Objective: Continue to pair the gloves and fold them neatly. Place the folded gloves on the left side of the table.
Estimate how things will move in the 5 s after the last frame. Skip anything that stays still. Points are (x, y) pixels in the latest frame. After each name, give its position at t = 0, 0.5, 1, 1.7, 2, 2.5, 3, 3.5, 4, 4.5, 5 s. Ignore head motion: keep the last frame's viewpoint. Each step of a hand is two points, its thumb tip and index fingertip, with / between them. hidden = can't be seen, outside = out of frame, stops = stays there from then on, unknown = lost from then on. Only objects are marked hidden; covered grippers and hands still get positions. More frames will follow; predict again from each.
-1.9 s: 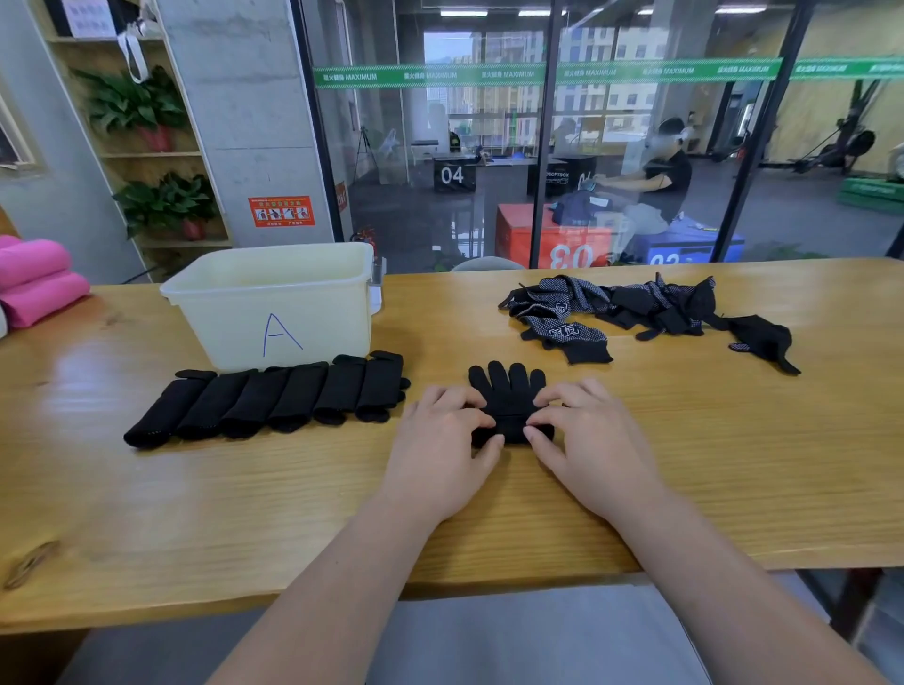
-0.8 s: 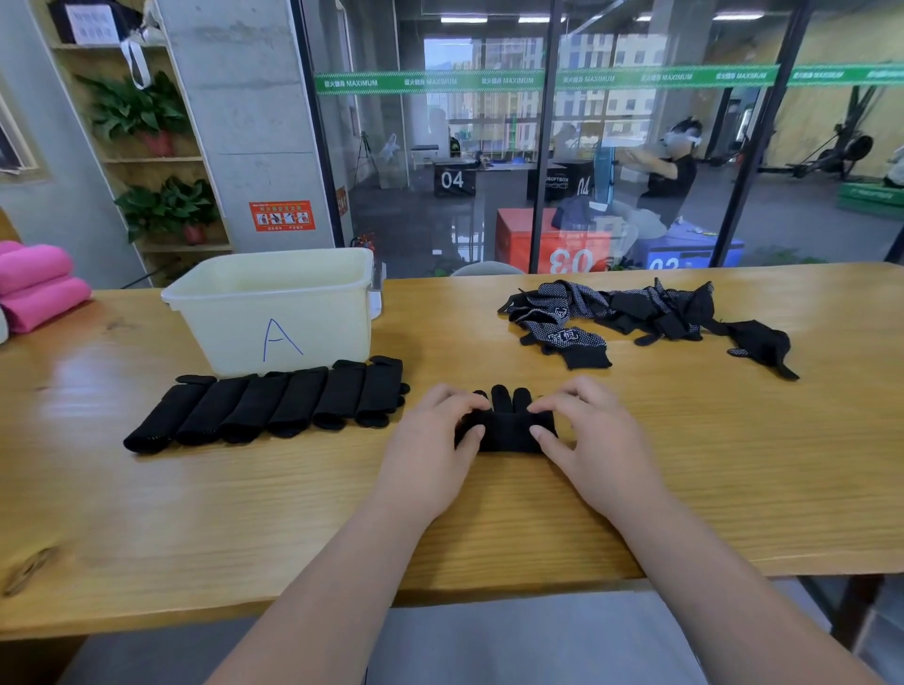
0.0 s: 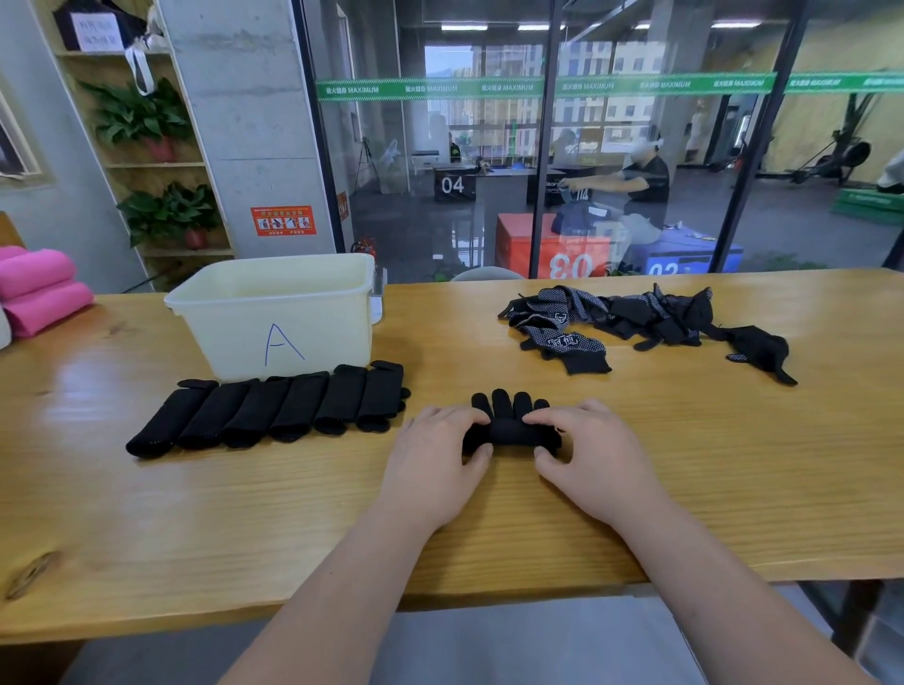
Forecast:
pair of black gloves: (508, 428) (509, 435) (510, 432) (503, 449) (503, 450) (488, 453) (343, 490) (218, 502) (142, 504) (148, 496) (133, 491)
left hand: (488, 437)/(489, 410) (482, 420)/(476, 396) (481, 432)/(493, 422) (493, 432)/(488, 401) (492, 435)/(489, 405) (460, 441)/(461, 412) (265, 480)/(275, 467) (119, 511)/(116, 475) (65, 502)/(89, 476) (75, 475)/(83, 446) (305, 429)/(301, 393)
right hand: (536, 449)/(525, 414) (539, 424)/(537, 402) (546, 429)/(528, 414) (508, 454)/(496, 406) (508, 452)/(495, 409) (504, 458)/(486, 423) (339, 500)/(330, 452) (192, 511)/(197, 458) (104, 509)/(121, 459) (135, 472)/(150, 422) (338, 425)/(347, 377)

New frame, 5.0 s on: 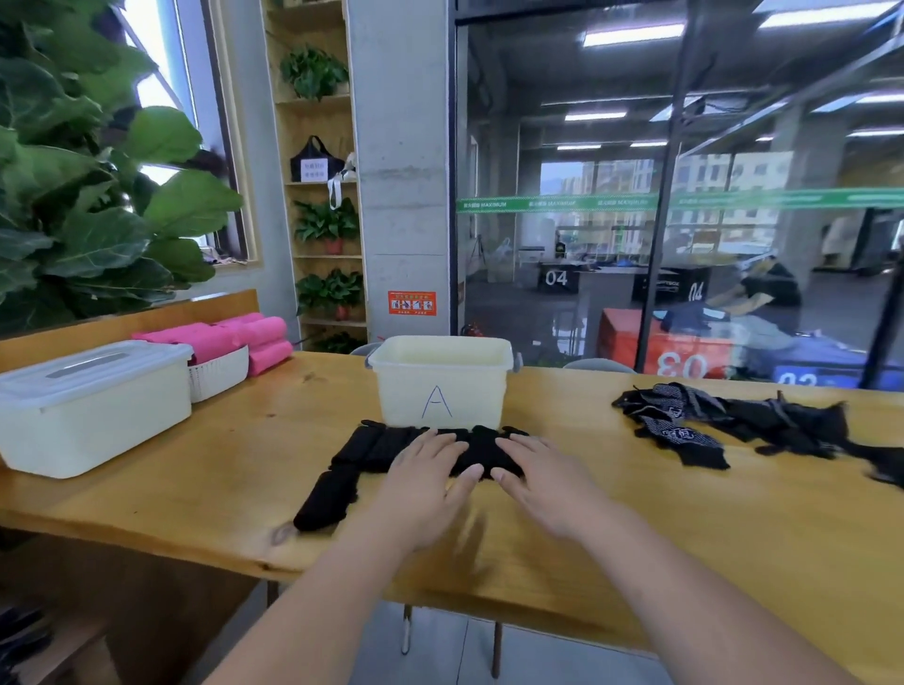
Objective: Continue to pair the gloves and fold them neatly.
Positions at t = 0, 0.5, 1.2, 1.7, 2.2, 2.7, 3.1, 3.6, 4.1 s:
black glove with dotted palm: (684, 442) (684, 442) (684, 442) (669, 459) (655, 469) (609, 451) (595, 446) stops
black glove with dotted palm: (651, 405) (651, 405) (651, 405) (651, 405) (651, 405) (651, 405) (651, 405) (652, 418) (661, 445)
left hand: (475, 464)/(465, 439) (614, 484)/(598, 457) (659, 481)/(637, 465) (656, 481)/(637, 463) (634, 473)/(641, 461) (639, 472)/(623, 454) (639, 474)/(622, 465) stops
right hand: (494, 466)/(498, 433) (638, 490)/(642, 458) (694, 490)/(699, 466) (695, 487)/(679, 468) (676, 498)/(663, 486) (682, 468)/(670, 456) (649, 443)/(664, 427) (654, 437)/(670, 442) (691, 463)/(685, 459)

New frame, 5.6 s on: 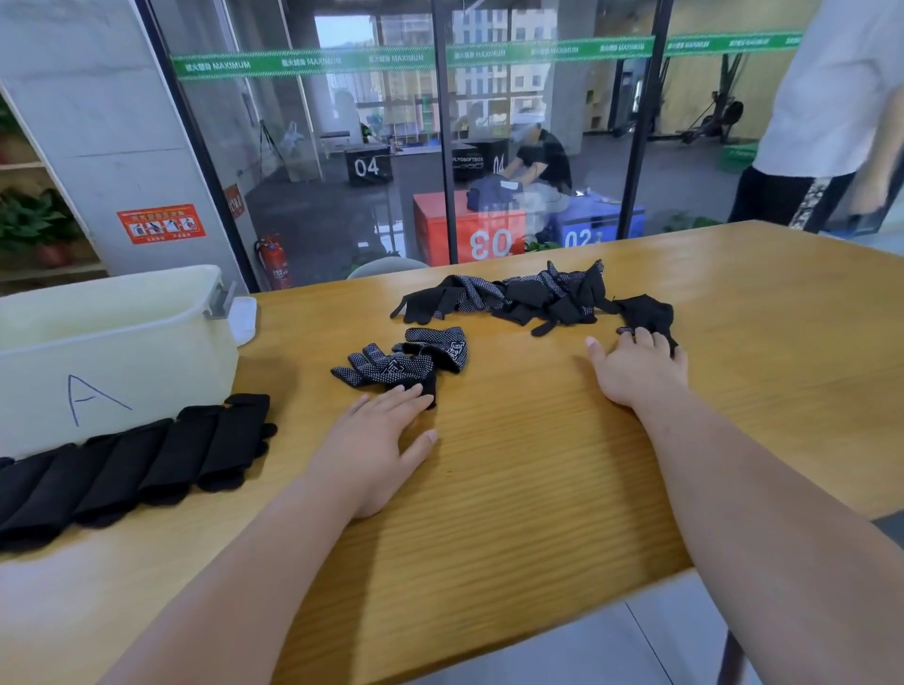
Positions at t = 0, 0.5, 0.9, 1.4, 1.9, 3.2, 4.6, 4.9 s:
black glove with dotted palm: (394, 371) (391, 373) (380, 385) (363, 405) (363, 406) (355, 411) (353, 420) (344, 443)
black glove with dotted palm: (647, 319) (581, 341) (485, 384) (473, 436) (461, 463) (442, 454) stops
left hand: (434, 426)/(430, 387) (434, 427)/(429, 391) (420, 430)/(414, 411) (381, 440)/(381, 453) (378, 433)/(380, 446) (372, 433)/(367, 434) (379, 441)/(370, 438) (357, 498)/(350, 482)
right hand: (594, 337)/(631, 336) (526, 366)/(549, 371) (479, 410)/(486, 421) (497, 389)/(479, 377) (469, 420)/(475, 409) (426, 455)/(431, 455) (444, 442)/(437, 433) (434, 454)/(433, 459)

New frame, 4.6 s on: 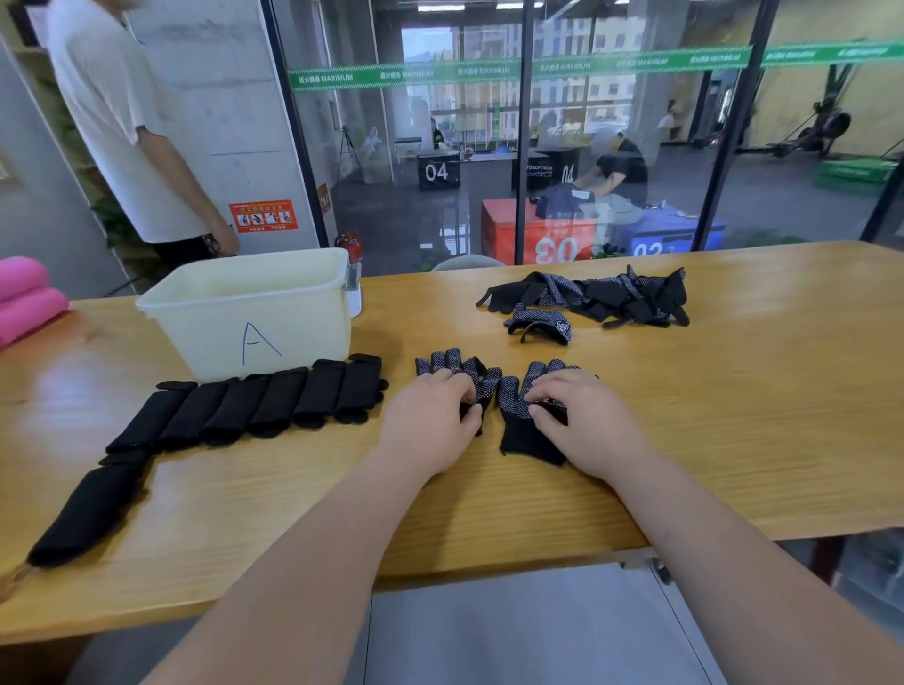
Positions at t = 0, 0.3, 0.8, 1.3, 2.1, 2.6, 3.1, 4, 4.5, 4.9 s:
black glove with dotted palm: (460, 380) (454, 396) (441, 376) (449, 295) (463, 408) (463, 408) (456, 403) (446, 403) (443, 394) (442, 390)
black glove with dotted palm: (534, 415) (538, 420) (539, 428) (537, 427) (541, 412) (539, 409) (535, 398) (550, 415) (544, 396) (536, 387)
left hand: (481, 398)/(472, 396) (463, 440)/(456, 428) (424, 308)/(420, 331) (439, 270)/(433, 287) (472, 396)/(465, 367) (477, 389)/(459, 361) (488, 392)/(467, 360) (486, 418)/(493, 405) (476, 419)/(476, 412) (473, 418)/(467, 417)
right hand: (534, 407)/(527, 400) (527, 414)/(524, 419) (529, 413)/(527, 421) (534, 411)/(531, 415) (524, 410)/(529, 382) (520, 378)/(537, 355) (499, 388)/(518, 357) (531, 415)/(525, 415) stops

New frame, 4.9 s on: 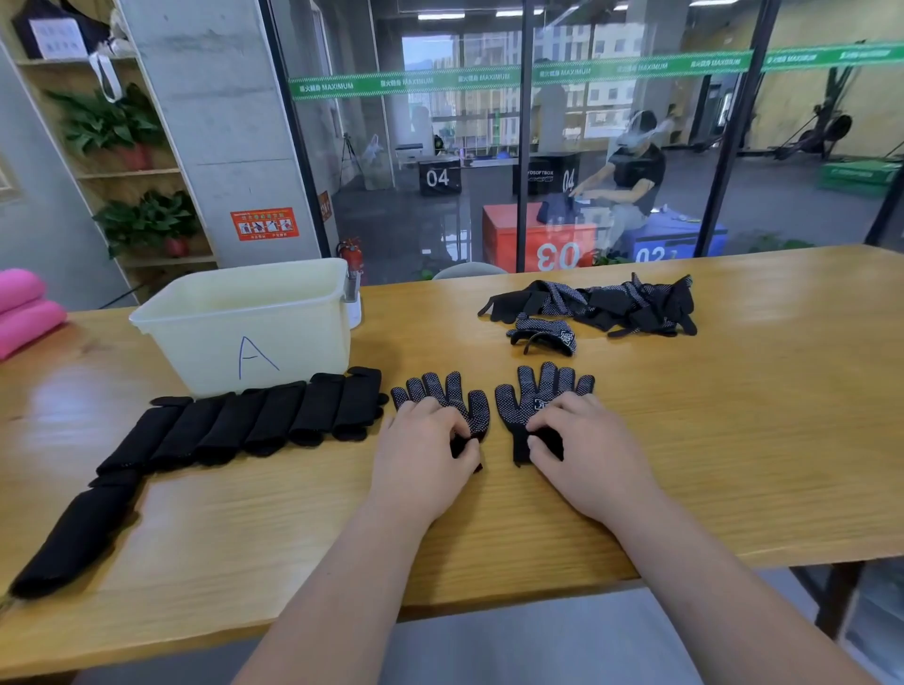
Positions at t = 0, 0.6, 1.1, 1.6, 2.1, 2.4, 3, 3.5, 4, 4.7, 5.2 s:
black glove with dotted palm: (444, 405) (477, 411) (506, 423) (557, 407) (539, 410) (542, 379) (529, 310) (494, 403) (497, 415) (497, 420) (488, 421)
black glove with dotted palm: (542, 410) (545, 403) (485, 456) stops
left hand: (476, 434)/(469, 433) (476, 408)/(479, 412) (479, 420)/(483, 408) (494, 437)/(492, 392) (469, 447)/(462, 406) (468, 455)/(463, 409) (480, 454)/(457, 400) (481, 456)/(454, 392) (491, 464)/(450, 384) (485, 460)/(463, 393) (492, 458)/(457, 404)
right hand: (530, 433)/(528, 424) (502, 453)/(502, 427) (542, 424)/(549, 427) (622, 387)/(633, 362) (580, 382)/(596, 360) (569, 328)/(565, 295) (535, 261)/(524, 237) (512, 430)/(502, 416) (521, 454)/(510, 441) (517, 462)/(506, 458) (506, 419)/(503, 395)

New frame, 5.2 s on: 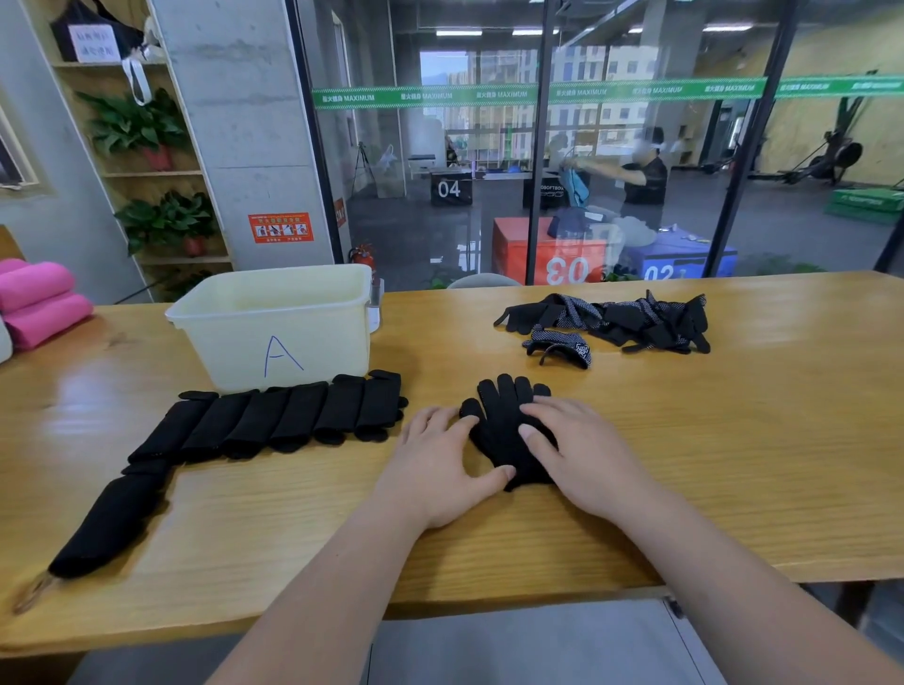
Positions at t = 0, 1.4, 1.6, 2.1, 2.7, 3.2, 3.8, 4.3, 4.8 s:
black glove with dotted palm: (514, 452) (514, 452) (506, 451) (513, 436) (504, 427) (506, 423) (507, 426) (507, 421) (506, 418)
left hand: (511, 464)/(476, 410) (493, 446)/(472, 411) (496, 448)/(471, 409) (499, 450)/(477, 413) (494, 455)/(490, 445) (498, 463)/(494, 436) (487, 445)/(482, 422) (483, 440)/(486, 435) (482, 438)/(485, 427)
right hand: (525, 427)/(521, 403) (498, 412)/(508, 382) (517, 439)/(528, 393) (519, 456)/(520, 441) (517, 469)/(517, 450) (529, 447)/(523, 437) (527, 449)/(530, 431) (528, 442)/(526, 441) (520, 452)/(523, 429)

